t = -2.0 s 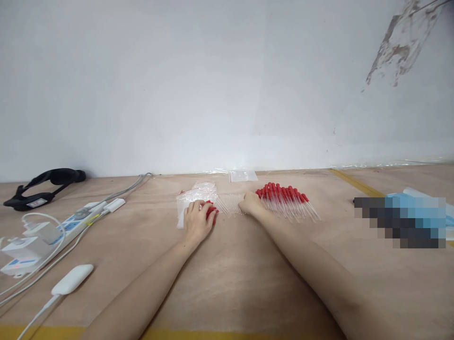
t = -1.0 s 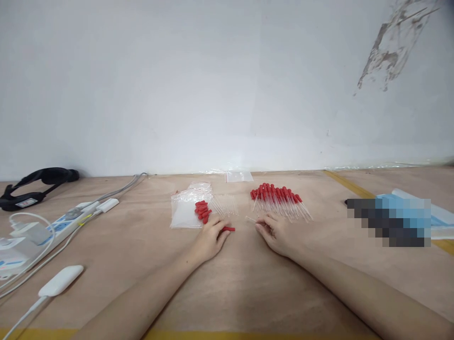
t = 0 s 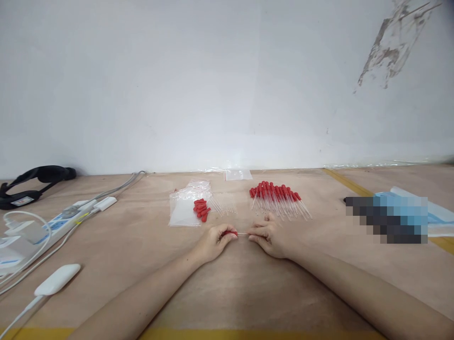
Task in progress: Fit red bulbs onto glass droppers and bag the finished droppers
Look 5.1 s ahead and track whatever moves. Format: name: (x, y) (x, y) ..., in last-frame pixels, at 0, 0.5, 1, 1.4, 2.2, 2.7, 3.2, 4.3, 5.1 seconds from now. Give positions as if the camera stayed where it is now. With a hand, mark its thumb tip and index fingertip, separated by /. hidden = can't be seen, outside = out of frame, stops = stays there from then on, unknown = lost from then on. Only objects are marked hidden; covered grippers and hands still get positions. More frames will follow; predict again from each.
red rubber bulb: (232, 233) (231, 238) (241, 207) (246, 191) stops
clear glass dropper tube: (247, 234) (245, 237) (248, 213) (249, 199) hidden hidden hidden hidden hidden
red rubber bulb: hidden hidden hidden hidden (202, 210) (207, 212) (230, 223) (231, 227) (233, 230)
clear glass dropper tube: hidden hidden hidden hidden hidden (239, 199) (247, 225) (246, 227) (246, 230)
left hand: (235, 235)/(237, 236) (237, 239)/(238, 239) (224, 223)/(225, 217) (207, 213)/(207, 209) (204, 212)/(205, 209) (208, 213)/(209, 211) (231, 229)/(231, 228) (233, 229)/(236, 228) (237, 235)/(238, 231)

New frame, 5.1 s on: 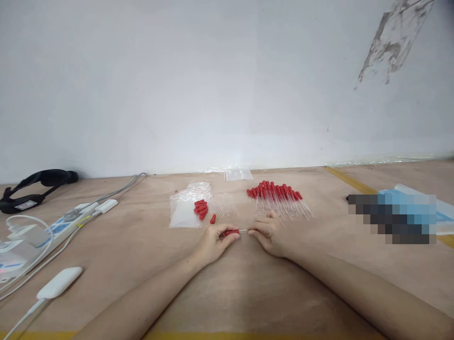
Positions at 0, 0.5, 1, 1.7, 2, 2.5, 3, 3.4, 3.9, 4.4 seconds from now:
red rubber bulb: (233, 231) (231, 237) (237, 224) (246, 191) stops
red rubber bulb: (213, 219) (213, 219) (213, 219) (214, 219) (215, 221) (217, 222) (224, 225) (227, 227) (231, 236) (230, 237)
clear glass dropper tube: hidden hidden hidden hidden hidden (234, 210) (242, 224) (242, 230) (245, 236) (243, 236)
left hand: (238, 235)/(239, 232) (238, 240)/(239, 224) (229, 230)/(228, 217) (220, 221)/(217, 217) (216, 223)/(219, 217) (219, 223)/(219, 223) (227, 228)/(230, 223) (231, 230)/(233, 228) (237, 238)/(238, 240) (236, 238)/(237, 240)
right hand: (252, 231)/(249, 234) (250, 234)/(252, 241) (254, 226)/(254, 233) (247, 199)/(251, 203) (235, 201)/(240, 203) (234, 204)/(237, 203) (252, 230)/(245, 226) (248, 234)/(245, 235) (250, 235)/(249, 239) (245, 235)/(248, 242)

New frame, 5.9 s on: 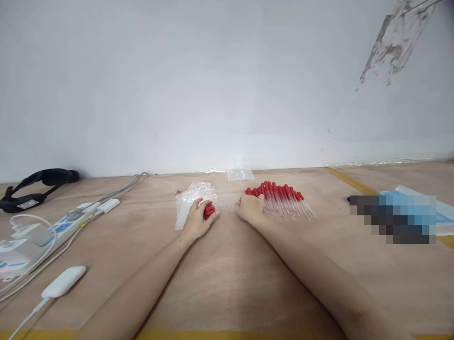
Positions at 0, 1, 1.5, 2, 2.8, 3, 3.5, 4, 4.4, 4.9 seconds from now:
red rubber bulb: hidden (207, 211) (231, 230) (232, 224) (233, 232) (232, 231) (233, 235) (248, 193) (247, 193) hidden
clear glass dropper tube: hidden (262, 210) (250, 222) (247, 225) (247, 232) (246, 231) (245, 234) (257, 199) (251, 202) hidden
left hand: (215, 212)/(211, 203) (210, 212)/(212, 209) (235, 230)/(237, 225) (235, 225)/(237, 225) (238, 233)/(239, 234) (238, 233)/(239, 233) (239, 237)/(240, 236) (220, 216)/(219, 212) (211, 212)/(211, 209) (211, 213)/(212, 212)
right hand: (239, 202)/(242, 205) (266, 212)/(265, 211) (256, 225)/(253, 225) (253, 229)/(250, 230) (255, 231)/(250, 235) (252, 231)/(248, 233) (248, 232)/(250, 240) (257, 204)/(259, 213) (252, 193)/(257, 199) (235, 203)/(237, 205)

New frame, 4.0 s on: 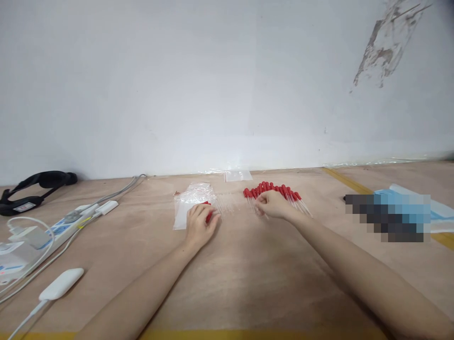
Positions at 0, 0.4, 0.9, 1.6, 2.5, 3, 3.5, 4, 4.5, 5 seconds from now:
red rubber bulb: hidden hidden (208, 212) (230, 221) (229, 222) (230, 230) (233, 235) (231, 239) (235, 219) (246, 193)
clear glass dropper tube: hidden hidden hidden (248, 218) (245, 223) (244, 230) (245, 233) (244, 236) (248, 224) (251, 202)
left hand: (219, 216)/(218, 212) (209, 212)/(210, 210) (210, 213)/(211, 213) (227, 222)/(233, 222) (232, 226)/(233, 225) (234, 231)/(236, 231) (237, 237)/(238, 238) (237, 240)/(238, 240) (230, 228)/(228, 215) (209, 215)/(209, 209)
right hand: (255, 204)/(257, 213) (250, 193)/(255, 199) (233, 203)/(236, 205) (257, 223)/(249, 218) (251, 228)/(245, 226) (250, 233)/(248, 236) (252, 232)/(251, 237) (249, 235)/(252, 242) (251, 225)/(255, 234) (254, 193)/(258, 199)

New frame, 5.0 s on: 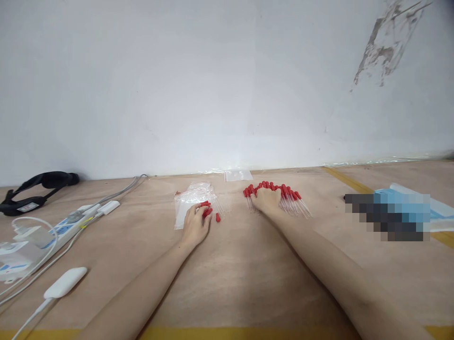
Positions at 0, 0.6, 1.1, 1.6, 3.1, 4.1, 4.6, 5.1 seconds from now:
red rubber bulb: (218, 217) (217, 217) (225, 223) (230, 228) (233, 239) (245, 193) hidden hidden
clear glass dropper tube: hidden hidden (241, 206) (249, 223) (246, 239) (248, 204) hidden hidden
left hand: (209, 215)/(209, 208) (221, 220)/(216, 217) (222, 226)/(225, 224) (233, 229)/(235, 230) (239, 241)/(240, 241) (215, 215)/(214, 205) (212, 213)/(213, 206) (211, 212)/(214, 211)
right hand: (254, 193)/(257, 198) (228, 202)/(231, 200) (242, 209)/(240, 209) (257, 227)/(257, 231) (251, 236)/(257, 245) (258, 196)/(261, 194) (243, 205)/(247, 208) (252, 210)/(255, 213)

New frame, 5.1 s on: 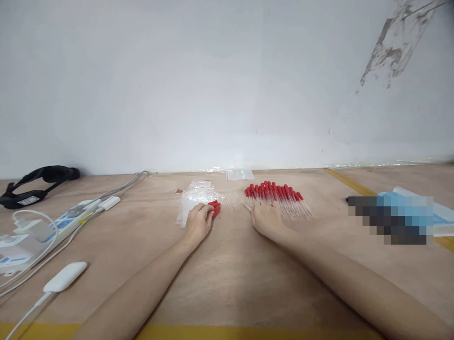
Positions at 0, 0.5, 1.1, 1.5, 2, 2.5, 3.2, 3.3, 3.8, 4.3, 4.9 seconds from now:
red rubber bulb: hidden (214, 206) (218, 210) (230, 227) (232, 225) (233, 232) (233, 233) (232, 232) (248, 191) (247, 193) hidden
clear glass dropper tube: (248, 207) (256, 215) (255, 220) (249, 224) (247, 226) (247, 231) (245, 233) (244, 232) (253, 201) (247, 203) hidden
left hand: (212, 211)/(215, 210) (213, 207)/(213, 211) (215, 214)/(221, 210) (233, 227)/(235, 228) (235, 227)/(236, 225) (238, 233)/(238, 234) (238, 236)/(239, 234) (238, 235)/(238, 233) (218, 217)/(216, 212) (219, 219)/(217, 218) (218, 218)/(217, 218)
right hand: (254, 210)/(256, 212) (264, 217)/(260, 215) (262, 221)/(259, 221) (255, 227)/(255, 228) (253, 229)/(251, 232) (253, 231)/(251, 236) (248, 232)/(250, 239) (247, 233)/(249, 239) (255, 196)/(258, 203) (249, 196)/(256, 202) (237, 199)/(239, 199)

